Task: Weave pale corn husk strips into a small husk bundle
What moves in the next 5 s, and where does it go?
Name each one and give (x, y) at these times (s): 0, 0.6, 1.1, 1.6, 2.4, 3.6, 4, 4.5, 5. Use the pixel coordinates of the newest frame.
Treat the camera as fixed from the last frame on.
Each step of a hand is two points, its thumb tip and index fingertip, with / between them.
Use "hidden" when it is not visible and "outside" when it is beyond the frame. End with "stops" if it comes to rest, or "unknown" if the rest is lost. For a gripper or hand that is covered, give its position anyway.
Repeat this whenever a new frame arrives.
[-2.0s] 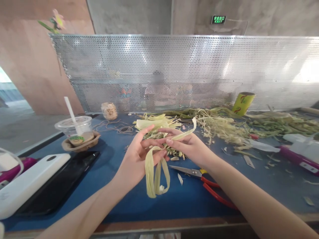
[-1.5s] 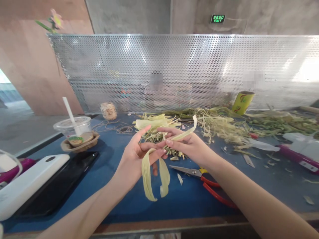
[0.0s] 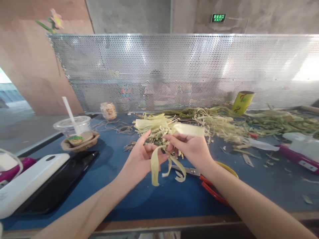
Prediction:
small pale corn husk bundle with loose strips: (164, 147) (164, 146) (159, 142) (159, 143) (165, 146) (163, 149) (158, 147) (158, 148) (159, 145)
left hand: (172, 155)/(150, 130) (170, 157)/(143, 128) (164, 153)/(146, 126) (160, 158)/(153, 128) (159, 152)/(138, 118) (163, 159)/(150, 124) (159, 150)/(146, 123) (162, 150)/(141, 120) (160, 148)/(128, 116)
right hand: (165, 137)/(169, 150) (165, 136)/(168, 147) (160, 146)/(162, 143) (161, 145)/(162, 145) (169, 147)/(168, 152) (165, 140)/(160, 145) (161, 145)/(155, 147) (159, 146)/(156, 158) (163, 143)/(159, 142)

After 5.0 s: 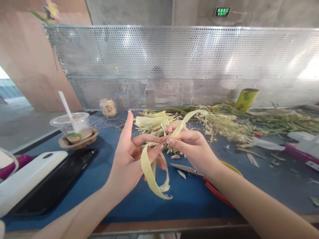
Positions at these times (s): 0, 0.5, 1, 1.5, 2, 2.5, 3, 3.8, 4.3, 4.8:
small pale corn husk bundle with loose strips: (163, 144) (164, 145) (159, 144) (157, 147) (160, 150) (163, 155) (164, 145) (161, 145) (163, 144) (164, 143)
left hand: (164, 147)/(128, 112) (166, 148)/(145, 115) (164, 151)/(141, 120) (162, 151)/(143, 123) (165, 160)/(132, 119) (167, 163)/(127, 119) (159, 146)/(122, 108) (156, 145)/(145, 119) (164, 151)/(139, 112) (162, 146)/(143, 118)
right hand: (167, 142)/(163, 140) (167, 138)/(165, 142) (163, 145)/(168, 156) (171, 145)/(179, 158) (166, 149)/(164, 137) (164, 157)/(157, 157) (164, 147)/(163, 146) (164, 148)/(162, 140) (163, 145)/(159, 131) (167, 146)/(160, 127)

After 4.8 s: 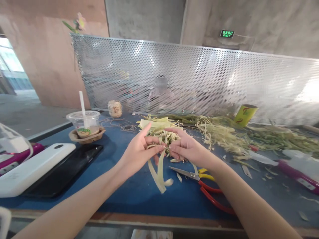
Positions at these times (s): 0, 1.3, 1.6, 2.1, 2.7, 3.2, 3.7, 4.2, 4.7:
left hand: (166, 146)/(150, 121) (167, 148)/(153, 129) (164, 145)/(149, 125) (163, 143)/(148, 126) (165, 147)/(148, 124) (164, 144)/(148, 123) (165, 146)/(148, 122) (169, 152)/(152, 126) (163, 142)/(145, 121)
right hand: (169, 147)/(164, 130) (168, 153)/(176, 156) (168, 154)/(172, 161) (168, 158)/(173, 166) (168, 149)/(166, 150) (171, 144)/(167, 147) (171, 145)/(166, 148) (171, 142)/(171, 145) (167, 146)/(168, 139)

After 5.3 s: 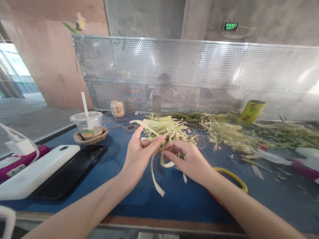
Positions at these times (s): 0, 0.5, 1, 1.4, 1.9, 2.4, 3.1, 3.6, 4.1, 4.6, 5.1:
small pale corn husk bundle with loose strips: (163, 143) (168, 143) (168, 145) (167, 145) (166, 145) (164, 148) (167, 146) (166, 146) (170, 154) (172, 151) (169, 148)
left hand: (163, 137)/(142, 123) (168, 140)/(150, 126) (168, 140)/(149, 123) (165, 139)/(145, 125) (167, 143)/(147, 123) (166, 143)/(147, 125) (170, 147)/(147, 122) unknown
right hand: (166, 153)/(163, 153) (168, 147)/(167, 152) (169, 145)/(165, 153) (167, 149)/(165, 158) (168, 148)/(171, 150) (168, 157)/(165, 161) (168, 144)/(174, 149) (172, 153)/(180, 159) (172, 156)/(166, 148) (173, 145)/(174, 150) (171, 149)/(173, 141)

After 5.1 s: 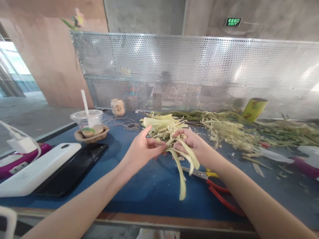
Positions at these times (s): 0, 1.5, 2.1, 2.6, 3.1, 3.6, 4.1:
small pale corn husk bundle with loose strips: (170, 145) (173, 152) (169, 151) (172, 146) (173, 149) (174, 152) (177, 155)
left hand: (169, 146)/(149, 125) (172, 150)/(154, 130) (169, 147)/(151, 128) (170, 147)/(151, 124) (174, 149)/(155, 127) (174, 153)/(169, 130) (177, 156)/(182, 156)
right hand: (172, 147)/(174, 139) (179, 161)/(178, 154) (175, 166)/(161, 145) (175, 148)/(168, 138) (175, 141)/(170, 138) (169, 147)/(178, 147) (172, 141)/(168, 148)

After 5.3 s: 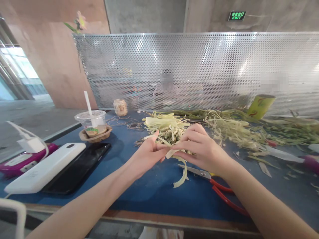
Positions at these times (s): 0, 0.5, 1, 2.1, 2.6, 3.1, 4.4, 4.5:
left hand: (173, 147)/(174, 138) (173, 148)/(168, 162) (171, 147)/(162, 135) (172, 144)/(166, 134) (171, 146)/(158, 130) (172, 150)/(165, 130) (171, 151)/(160, 130) (170, 151)/(160, 131)
right hand: (177, 152)/(173, 149) (173, 150)/(177, 149) (174, 149)/(172, 150) (175, 147)/(177, 151) (174, 150)/(174, 153) (172, 153)/(173, 157) stops

